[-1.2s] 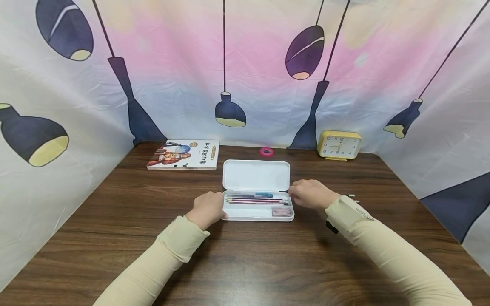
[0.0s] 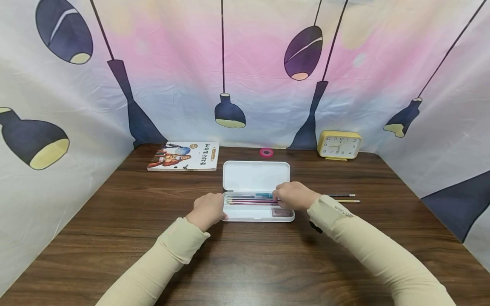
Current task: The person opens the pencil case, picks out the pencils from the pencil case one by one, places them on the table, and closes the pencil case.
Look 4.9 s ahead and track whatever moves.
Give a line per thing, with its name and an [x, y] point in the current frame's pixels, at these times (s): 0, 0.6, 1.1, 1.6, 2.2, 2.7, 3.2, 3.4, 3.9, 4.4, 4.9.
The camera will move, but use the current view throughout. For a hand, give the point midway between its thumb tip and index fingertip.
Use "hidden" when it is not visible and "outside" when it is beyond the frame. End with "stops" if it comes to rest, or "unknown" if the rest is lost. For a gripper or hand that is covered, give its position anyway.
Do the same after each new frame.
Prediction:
red pencil with black end: [256, 202] [256, 202] [256, 201] [256, 202] [256, 201] [257, 199] [261, 198] [262, 197] [271, 197] [280, 197] [292, 197]
right hand: [272, 202] [269, 203] [268, 203] [266, 204] [267, 204] [272, 200] [279, 200] [281, 200] [292, 199] [300, 199] [310, 200]

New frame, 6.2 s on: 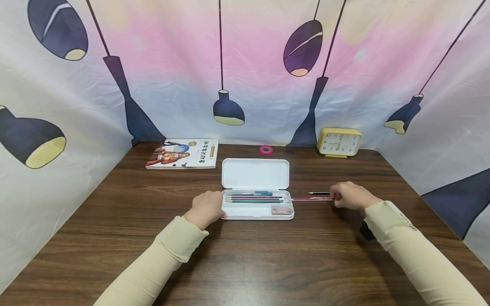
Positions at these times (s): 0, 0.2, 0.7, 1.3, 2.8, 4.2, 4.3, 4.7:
red pencil with black end: [316, 199] [321, 200] [327, 202] [335, 204] [327, 203] stops
right hand: [329, 202] [332, 203] [339, 204] [347, 206] [347, 203] [328, 200] [326, 200] [319, 201]

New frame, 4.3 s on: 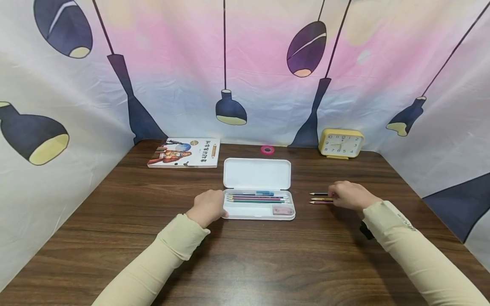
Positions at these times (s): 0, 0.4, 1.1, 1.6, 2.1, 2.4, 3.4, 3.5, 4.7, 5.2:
right hand: [328, 200] [320, 201] [307, 202] [298, 202] [290, 201] [284, 200] [273, 199] stops

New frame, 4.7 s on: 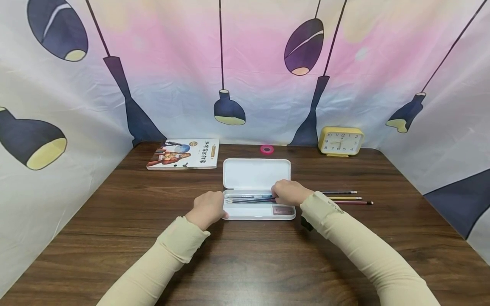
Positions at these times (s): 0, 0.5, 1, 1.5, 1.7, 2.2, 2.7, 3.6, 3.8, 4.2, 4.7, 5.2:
dark blue pencil: [257, 200] [258, 198] [263, 197] [268, 197] [272, 196] [277, 196] [285, 199] [299, 201] [303, 202] [311, 204] [323, 203] [330, 204]
right hand: [271, 200] [272, 199] [279, 198] [287, 197] [290, 198] [296, 198] [302, 200] [315, 204] [318, 204] [326, 205] [336, 206] [344, 207]

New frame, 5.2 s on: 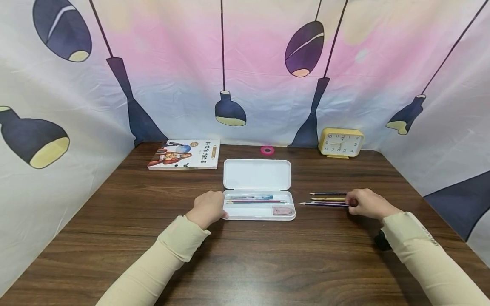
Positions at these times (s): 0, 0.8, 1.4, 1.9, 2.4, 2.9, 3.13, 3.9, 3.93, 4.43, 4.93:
dark blue pencil: [329, 204] [338, 208] [338, 207] [349, 208] stops
right hand: [344, 208] [352, 210] [353, 209] [344, 204] [335, 202] [325, 202] [322, 203] [306, 200] [305, 199] [293, 199] [281, 199]

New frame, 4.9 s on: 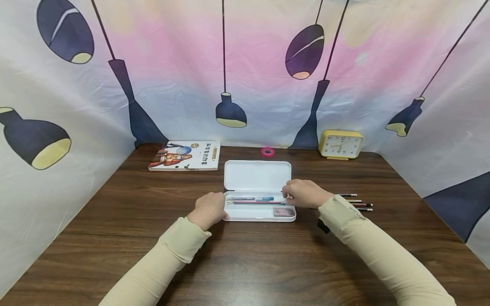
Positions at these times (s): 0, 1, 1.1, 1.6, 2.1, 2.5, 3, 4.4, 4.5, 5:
pink pencil: [258, 202] [258, 202] [257, 202] [257, 202] [256, 201] [257, 199] [264, 197] [286, 199] [287, 199] [305, 201]
right hand: [282, 200] [267, 203] [266, 203] [265, 203] [264, 203] [266, 202] [274, 200] [301, 202] [302, 202] [315, 204]

